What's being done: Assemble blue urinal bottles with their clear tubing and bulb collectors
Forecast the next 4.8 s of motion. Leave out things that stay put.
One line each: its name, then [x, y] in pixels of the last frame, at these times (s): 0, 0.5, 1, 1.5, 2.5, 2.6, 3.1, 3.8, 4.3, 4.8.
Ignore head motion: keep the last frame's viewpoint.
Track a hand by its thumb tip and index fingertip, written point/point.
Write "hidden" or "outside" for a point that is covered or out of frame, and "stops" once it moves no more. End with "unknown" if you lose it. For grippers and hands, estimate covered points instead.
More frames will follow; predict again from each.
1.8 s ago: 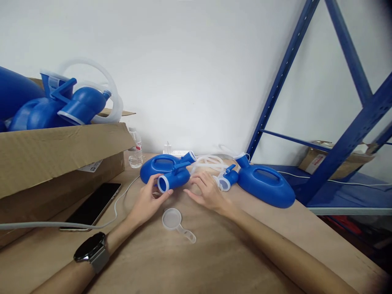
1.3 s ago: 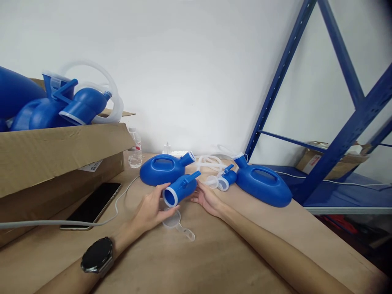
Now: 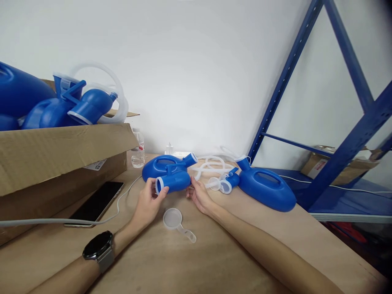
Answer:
blue bulb collector with handle: [174, 181] [165, 176] [168, 178] [174, 180] [179, 188] [178, 187] [173, 181] [175, 185] [176, 184] [171, 180]
left hand: [167, 186]/[161, 185] [156, 178]/[152, 174] [161, 183]/[156, 178] [168, 191]/[161, 182] [170, 206]/[166, 190] [170, 203]/[165, 189] [166, 190]/[157, 190] [169, 198]/[160, 193] [170, 192]/[167, 191] [172, 191]/[166, 175]
right hand: [192, 174]/[189, 183] [186, 179]/[184, 188] [184, 182]/[183, 188] [191, 177]/[190, 185] [190, 178]/[192, 186] [192, 177]/[192, 186] [192, 177]/[190, 183] [192, 178]/[192, 183] [194, 175]/[193, 180] [190, 178]/[188, 184]

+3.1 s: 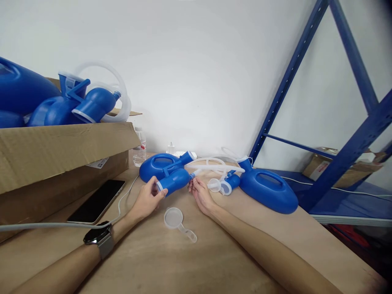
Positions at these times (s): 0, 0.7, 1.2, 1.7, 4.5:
blue bulb collector with handle: [175, 180] [177, 185] [178, 184] [173, 179] [158, 169]
clear corrugated tubing with cap: [210, 167] [210, 166] [210, 165] [216, 166] [218, 209]
left hand: [168, 189]/[159, 189] [171, 197]/[162, 192] [172, 191]/[168, 190] [174, 190]/[168, 174] [162, 176]/[150, 165]
right hand: [193, 177]/[192, 182] [194, 177]/[193, 183] [195, 175]/[195, 180] [191, 177]/[190, 183] [176, 193]/[176, 185]

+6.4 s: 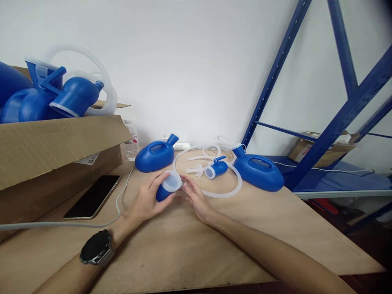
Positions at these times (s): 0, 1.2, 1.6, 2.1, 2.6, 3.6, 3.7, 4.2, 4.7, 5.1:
blue bulb collector with handle: [167, 188] [161, 187] [162, 189] [159, 189] [160, 188] [177, 182] [177, 184] [175, 188] [173, 191] [175, 193]
clear round lid with strap: [173, 181] [180, 189] [182, 190] [179, 192] [179, 192] [196, 179] [197, 179] [193, 186] [189, 189] [193, 193]
left hand: [171, 191]/[170, 171] [169, 190]/[188, 190] [172, 195]/[175, 198] [172, 194]/[174, 195] [172, 194]/[175, 192] [174, 192]/[165, 168] [174, 193]/[167, 169] [174, 198]/[166, 173] [170, 199]/[165, 178] [172, 202]/[166, 179]
right hand: [184, 182]/[179, 174] [177, 194]/[180, 184] [180, 200]/[179, 178] [167, 218]/[183, 177] [172, 218]/[173, 181] unknown

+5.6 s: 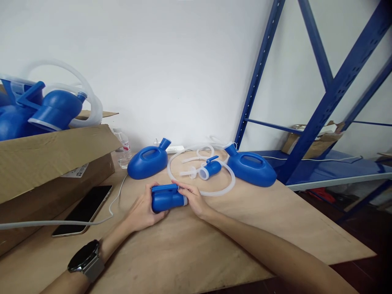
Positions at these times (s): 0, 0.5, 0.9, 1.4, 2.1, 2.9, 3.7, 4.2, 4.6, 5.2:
blue bulb collector with handle: [168, 199] [166, 198] [165, 198] [164, 200] [150, 181] [168, 186] [162, 204] stops
clear round lid with strap: [185, 198] [183, 197] [183, 196] [181, 196] [167, 172] [190, 187] [182, 193] stops
blue urinal bottle: [148, 163] [148, 163] [148, 163] [148, 163] [148, 163] [147, 162] [146, 174] [146, 179] stops
clear corrugated tubing with cap: [206, 194] [206, 194] [206, 194] [206, 194] [206, 194] [206, 194] [206, 194] [203, 192] [196, 183] [188, 181]
left hand: [166, 208]/[159, 186] [165, 207]/[158, 186] [167, 208]/[158, 185] [162, 208]/[161, 186] [160, 187]/[141, 170] [143, 168]/[139, 163] [138, 175]/[135, 160] [135, 169]/[135, 164] stops
right hand: [177, 188]/[171, 180] [177, 188]/[174, 179] [177, 187]/[178, 184] [176, 190]/[176, 186] [176, 188]/[176, 176] [182, 185]/[186, 171] [188, 177]/[185, 169] [192, 177]/[188, 162] [184, 159]/[185, 145] [164, 164]/[173, 153]

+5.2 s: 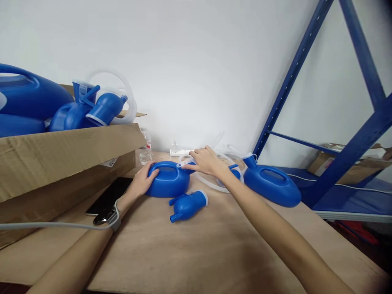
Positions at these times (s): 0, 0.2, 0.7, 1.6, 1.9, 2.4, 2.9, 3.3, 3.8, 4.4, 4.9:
clear corrugated tubing with cap: [213, 185] [212, 190] [217, 199] stops
left hand: [158, 169]/[157, 162] [157, 169]/[157, 162] [156, 168]/[156, 162] [158, 168]/[158, 162] [159, 168]/[159, 162] [159, 168]/[159, 163] [159, 168]/[159, 163] [159, 169]/[159, 162] [187, 163]/[179, 165] [185, 166]/[176, 167] [186, 168]/[176, 166]
right hand: [184, 166]/[191, 156] [183, 168]/[194, 160] [184, 169]/[192, 158] [187, 174]/[187, 154] [184, 162]/[180, 154] [186, 161]/[182, 162] [186, 162]/[182, 162] [184, 163]/[186, 164] [187, 162]/[188, 165] [188, 165]/[186, 165] [188, 163]/[184, 164]

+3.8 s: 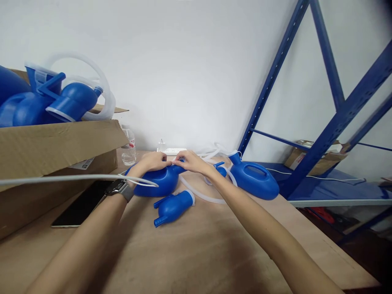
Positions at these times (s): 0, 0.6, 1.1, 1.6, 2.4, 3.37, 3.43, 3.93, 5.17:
blue bulb collector with handle: [174, 207] [174, 207] [174, 207] [174, 207] [174, 207] [155, 185] [156, 186] [152, 195] [147, 195]
clear round lid with strap: [192, 197] [192, 197] [192, 197] [192, 197] [192, 197] [169, 199] [170, 197] [160, 211] [127, 210]
blue urinal bottle: [156, 180] [156, 182] [157, 183] [158, 183] [139, 169] stops
clear corrugated tubing with cap: [207, 198] [205, 198] [205, 198] [206, 198] [201, 205] [201, 205] [201, 205] [203, 204] [201, 230]
left hand: [173, 162]/[165, 165] [172, 165]/[162, 166] [173, 167]/[162, 166] [173, 166]/[162, 166] [161, 159]/[160, 159] [146, 171]/[148, 175] [146, 171]/[148, 175] [150, 176]/[152, 174] [148, 177]/[151, 173]
right hand: [174, 162]/[175, 164] [175, 165]/[172, 164] [174, 162]/[171, 163] [173, 160]/[168, 160] [189, 187]/[185, 183] [188, 185]/[181, 175] [198, 174]/[191, 168] [222, 168]/[223, 163] [202, 187]/[192, 177]

